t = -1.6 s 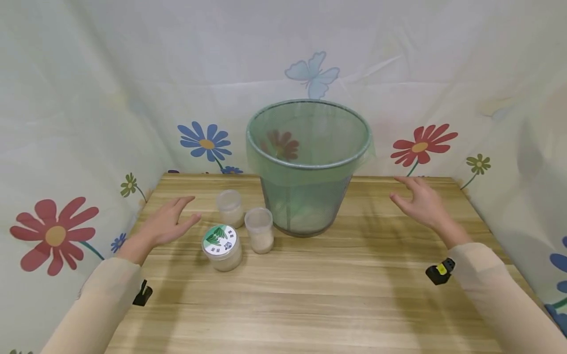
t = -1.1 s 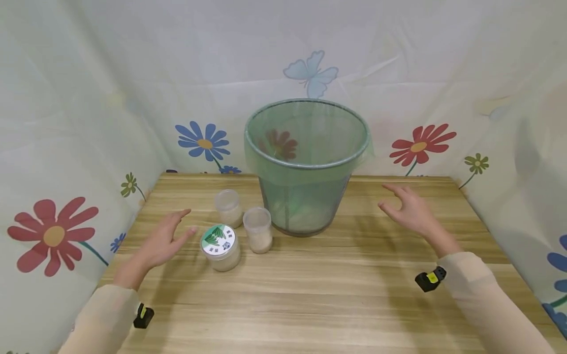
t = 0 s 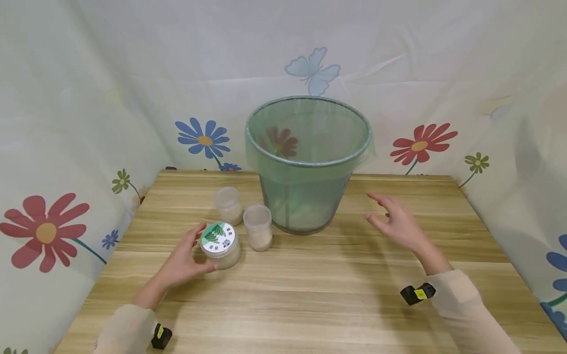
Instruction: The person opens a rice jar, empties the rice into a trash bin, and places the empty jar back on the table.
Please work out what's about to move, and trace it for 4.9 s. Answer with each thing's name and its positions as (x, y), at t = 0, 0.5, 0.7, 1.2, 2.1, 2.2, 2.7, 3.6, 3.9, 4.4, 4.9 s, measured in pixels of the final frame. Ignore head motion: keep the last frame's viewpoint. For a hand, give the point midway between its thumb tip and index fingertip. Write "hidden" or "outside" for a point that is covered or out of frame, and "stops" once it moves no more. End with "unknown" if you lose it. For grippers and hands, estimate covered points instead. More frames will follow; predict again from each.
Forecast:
clear plastic rice jar: (222, 251) (223, 250) (222, 250) (222, 250) (220, 248) (220, 247) (224, 245) (233, 232) (245, 229) (263, 225) (277, 225)
white and green jar lid: (218, 238) (218, 238) (218, 238) (218, 237) (218, 235) (219, 234) (225, 231) (239, 219) (251, 216) (271, 215) (289, 215)
left hand: (219, 242) (226, 244) (227, 244) (228, 244) (226, 242) (226, 242) (229, 240) (239, 231) (250, 229) (267, 226) (281, 226)
right hand: (370, 204) (361, 208) (360, 208) (356, 210) unknown

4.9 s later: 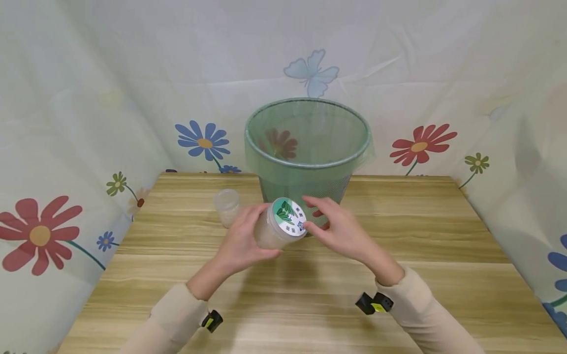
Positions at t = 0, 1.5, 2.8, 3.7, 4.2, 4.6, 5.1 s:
clear plastic rice jar: (277, 226) (288, 230) (295, 231) stops
white and green jar lid: (289, 216) (308, 224) (315, 227) (315, 229) (314, 226) (316, 229) (317, 234)
left hand: (281, 227) (294, 229) (302, 228) stops
right hand: (308, 211) (304, 221) (313, 227) (312, 230) (311, 222) (312, 227) (313, 232)

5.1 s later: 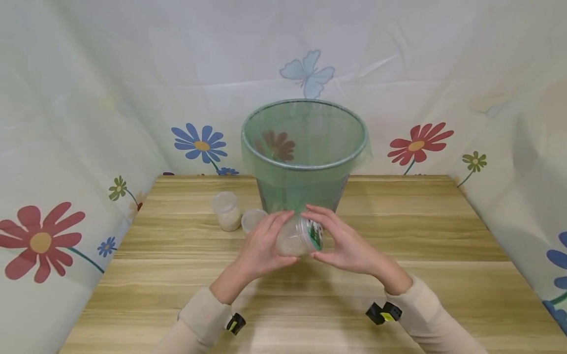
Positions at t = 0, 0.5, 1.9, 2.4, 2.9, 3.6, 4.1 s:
right hand: (311, 233) (310, 236) (310, 229) (311, 234) (312, 219) (309, 228) (309, 234)

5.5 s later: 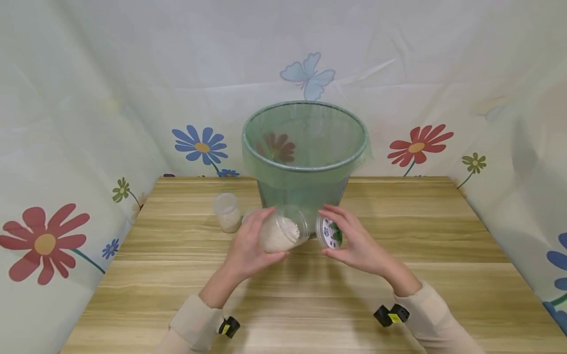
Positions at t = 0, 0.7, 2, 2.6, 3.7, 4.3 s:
clear plastic rice jar: (283, 230) (278, 231) (273, 230) (267, 229) (246, 219) (231, 210)
white and green jar lid: (330, 233) (337, 241) (344, 235) (351, 229) (353, 228) (357, 230)
left hand: (285, 230) (280, 231) (275, 231) (269, 230) (249, 220) (235, 213)
right hand: (325, 231) (331, 238) (340, 231) (348, 225) (352, 223) (372, 204)

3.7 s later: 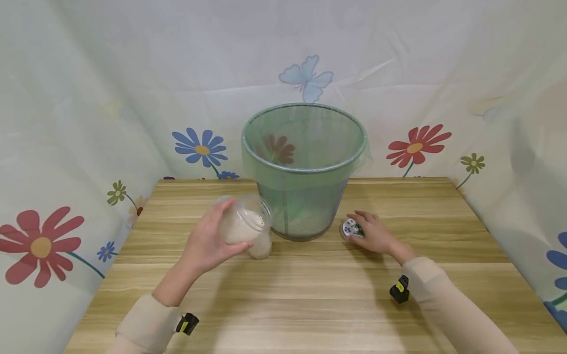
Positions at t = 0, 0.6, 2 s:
clear plastic rice jar: (245, 220) (230, 212) (198, 161)
left hand: (249, 221) (234, 214) (204, 165)
right hand: (352, 224) (371, 205) (383, 151)

